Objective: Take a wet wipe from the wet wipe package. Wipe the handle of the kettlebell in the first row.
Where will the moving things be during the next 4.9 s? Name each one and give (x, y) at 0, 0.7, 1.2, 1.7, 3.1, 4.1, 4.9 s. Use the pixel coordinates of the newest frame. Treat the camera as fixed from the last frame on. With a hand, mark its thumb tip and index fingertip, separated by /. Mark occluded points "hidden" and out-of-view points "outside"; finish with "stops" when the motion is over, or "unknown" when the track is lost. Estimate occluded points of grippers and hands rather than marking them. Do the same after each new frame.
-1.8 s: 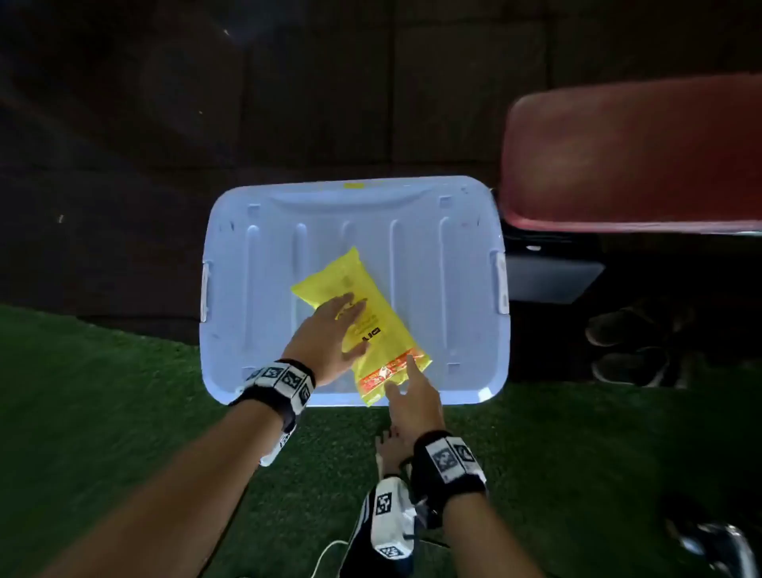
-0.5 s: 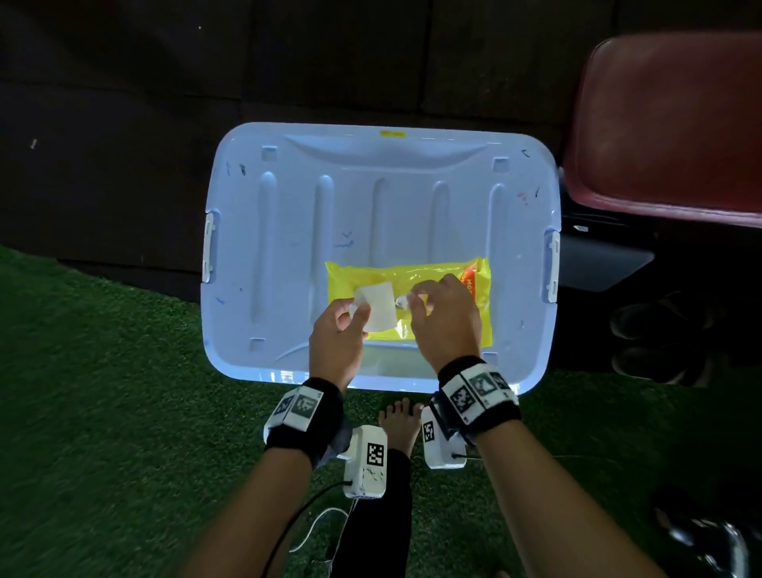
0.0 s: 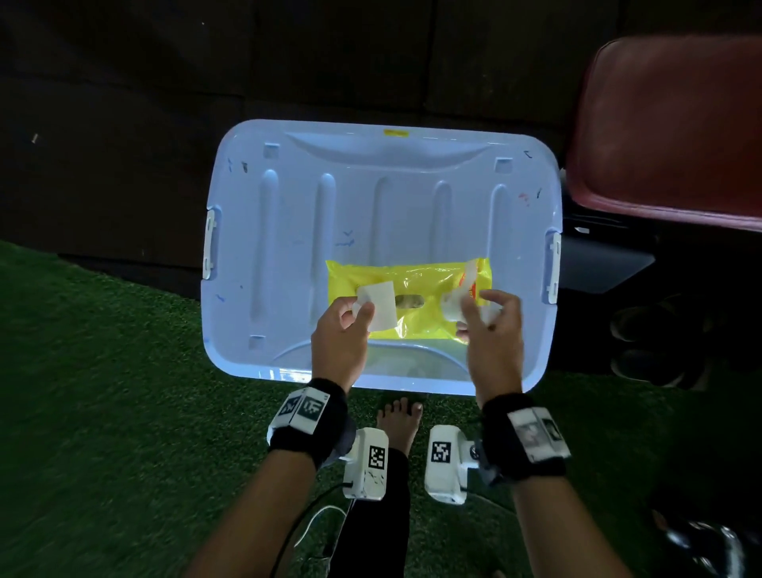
yellow wet wipe package: (408, 300) (420, 302) (487, 342) hidden hidden hidden hidden
white wet wipe: (464, 303) (508, 327) outside outside outside outside (730, 560)
small black kettlebell with chrome handle: (702, 539) (702, 539) (702, 539) (702, 539) (701, 538) (694, 535) (716, 563)
left hand: (371, 300)/(362, 300) (458, 357)/(438, 300) (669, 517)/(675, 493) (668, 550)/(683, 522) (687, 551)/(698, 524) (673, 537)/(686, 515) (727, 557)/(743, 554)
right hand: (467, 296)/(479, 292) (507, 325)/(506, 310) outside outside outside outside (707, 575)/outside

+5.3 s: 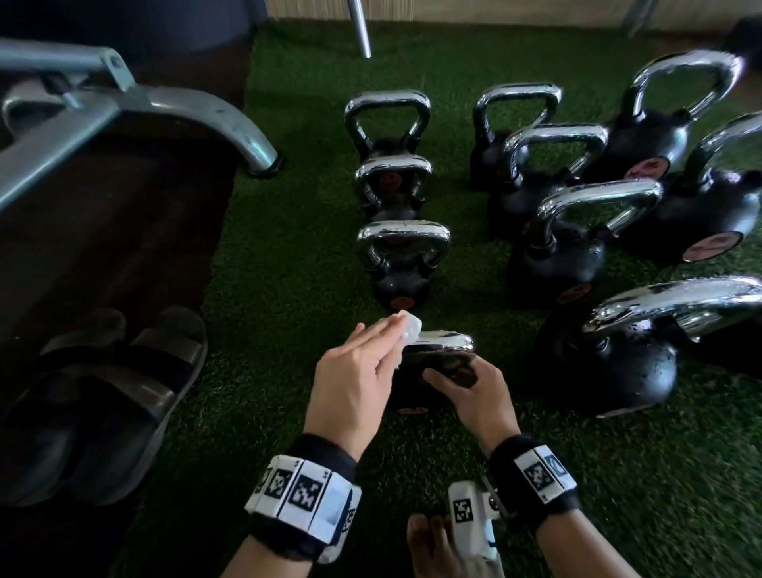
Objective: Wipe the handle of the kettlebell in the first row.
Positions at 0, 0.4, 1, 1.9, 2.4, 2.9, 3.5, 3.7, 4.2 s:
white wet wipe: (408, 327) (369, 336) (368, 369) (390, 325) (397, 317) (397, 352) (398, 405) (387, 390) (407, 350)
small black kettlebell with chrome handle: (425, 371) (417, 369) (416, 369) (409, 365) stops
left hand: (398, 343)/(402, 316) (363, 340)/(359, 318) (363, 370)/(362, 355) (393, 330)/(390, 320) (391, 325)/(393, 306) (390, 357)/(391, 341) (397, 415)/(393, 396) (380, 396)/(379, 375) (391, 351)/(404, 342)
right hand: (423, 372)/(435, 359) (424, 373)/(434, 360) (427, 370)/(436, 359) (403, 378)/(409, 346) (403, 379)/(412, 348) (403, 377)/(405, 347) (406, 376)/(411, 347) (414, 372)/(425, 337) (411, 372)/(410, 339)

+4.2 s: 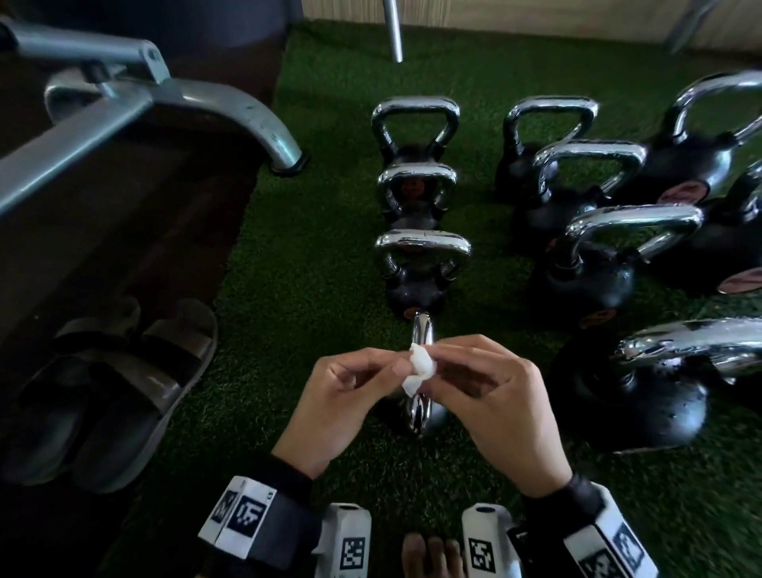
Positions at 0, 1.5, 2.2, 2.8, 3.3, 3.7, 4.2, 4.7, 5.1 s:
white wet wipe: (418, 368) (426, 332) (415, 420) (418, 416) (424, 377) (431, 351) (404, 344) (446, 337) (448, 336)
left hand: (402, 368)/(416, 359) (432, 427)/(417, 341) (420, 433)/(420, 366) (423, 437)/(421, 352) (422, 438)/(428, 364) (422, 433)/(433, 342) (427, 440)/(415, 359) (427, 455)/(411, 343) (427, 422)/(416, 352)
right hand: (420, 391)/(422, 356) (440, 332)/(426, 313) (415, 428)/(415, 413) (418, 411)/(402, 415) (415, 386)/(411, 377) (423, 369)/(432, 358) (427, 345)/(433, 347) (441, 343)/(443, 313) (451, 340)/(408, 318)

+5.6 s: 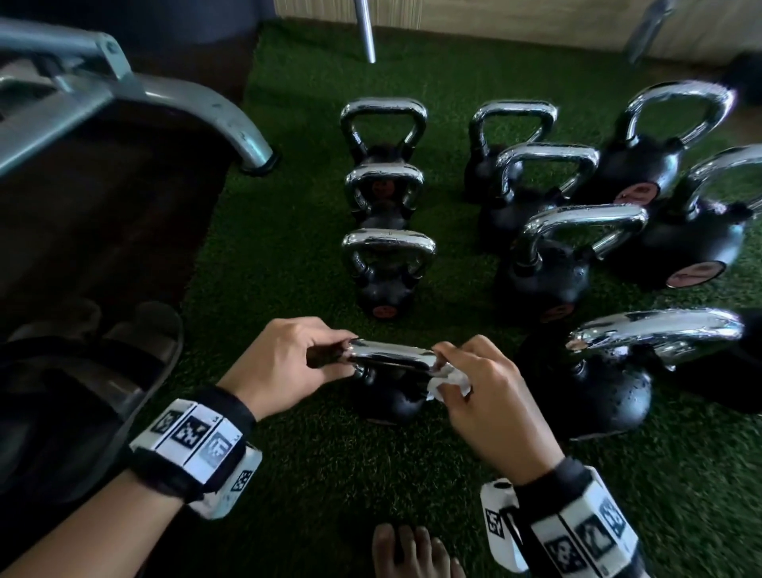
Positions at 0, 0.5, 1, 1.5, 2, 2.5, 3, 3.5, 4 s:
white wet wipe: (448, 383) (457, 282) (413, 223) (423, 241) (438, 253) (443, 274) (392, 201) (386, 220) (370, 237)
small black kettlebell with chrome handle: (387, 273) (387, 273) (383, 266) (382, 267) (385, 271) (388, 278) (376, 238) (376, 238) (382, 250)
left hand: (352, 373)/(360, 336) (336, 345)/(346, 301) (400, 294)/(383, 275) (394, 298)/(376, 270) (396, 297)/(382, 274) (372, 313)/(373, 277) (378, 189)/(392, 186) (381, 223)/(385, 205) (363, 241)/(372, 223)
right hand: (442, 386)/(431, 347) (451, 290)/(457, 268) (412, 227)/(411, 213) (430, 240)/(418, 234) (446, 252)/(431, 241) (445, 270)/(435, 263) (399, 206)/(395, 183) (440, 264)/(436, 236) (399, 292)/(408, 263)

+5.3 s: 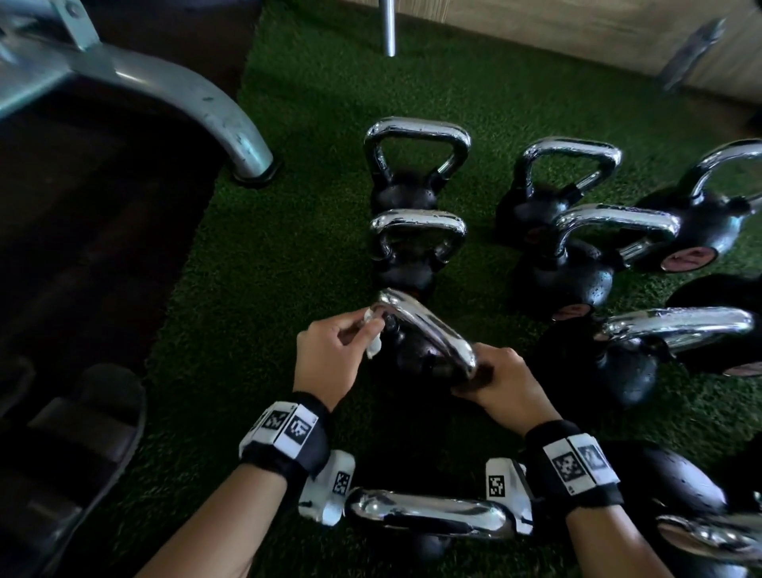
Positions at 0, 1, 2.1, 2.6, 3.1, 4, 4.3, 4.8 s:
white wet wipe: (373, 334) (404, 300) (406, 389) (401, 337) (451, 302) (432, 306) (428, 306) (427, 286)
small black kettlebell with chrome handle: (419, 343) (411, 344) (417, 343) (418, 339) (418, 339) (418, 340) (416, 339) (414, 323)
left hand: (378, 319)/(378, 311) (404, 295)/(406, 280) (407, 391)/(410, 376) (389, 333)/(390, 329) (397, 331)/(406, 298) (427, 383)/(421, 298) (426, 384)/(417, 297) (428, 361)/(411, 286)
right hand: (449, 391)/(450, 373) (409, 359)/(406, 346) (415, 362)/(426, 358) (428, 325)/(422, 286) (455, 308)/(449, 277) (428, 316)/(428, 300) (426, 304)/(428, 290) (434, 285)/(429, 266)

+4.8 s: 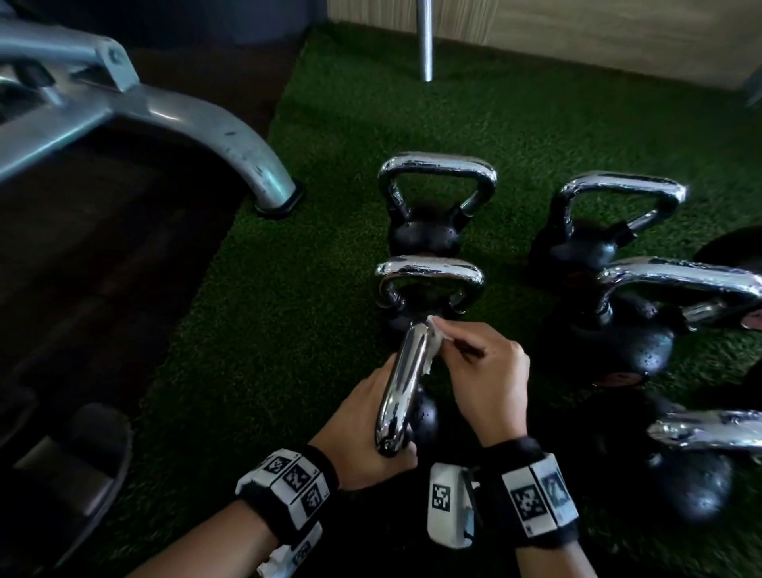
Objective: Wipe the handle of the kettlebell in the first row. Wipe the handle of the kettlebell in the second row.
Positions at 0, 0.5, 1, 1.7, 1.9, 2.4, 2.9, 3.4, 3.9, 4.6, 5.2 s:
white wet wipe: (432, 346) (399, 380) (381, 416) (396, 442) (396, 443) (418, 391) (432, 355) (389, 385) (448, 413) (476, 450) (508, 340)
small black kettlebell with chrome handle: (408, 397) (393, 382) (381, 373) (394, 393) (396, 395) (403, 396) (407, 401) (409, 406) (417, 412) (421, 417) (435, 414)
left hand: (425, 440)/(412, 347) (408, 431)/(407, 385) (413, 425)/(399, 426) (408, 444)/(433, 418) (413, 445)/(424, 383) (415, 446)/(430, 383) (417, 453)/(421, 373) (408, 459)/(424, 370) (415, 460)/(396, 352) (396, 413)/(394, 386) (338, 360)/(356, 330)
right hand: (441, 344)/(435, 323) (403, 375)/(397, 359) (390, 407)/(383, 391) (395, 425)/(382, 417) (388, 426)/(381, 413) (392, 399)/(409, 385) (419, 366)/(431, 362) (422, 382)/(439, 349) (456, 406)/(448, 348) (486, 444)/(472, 392) (516, 334)/(504, 308)

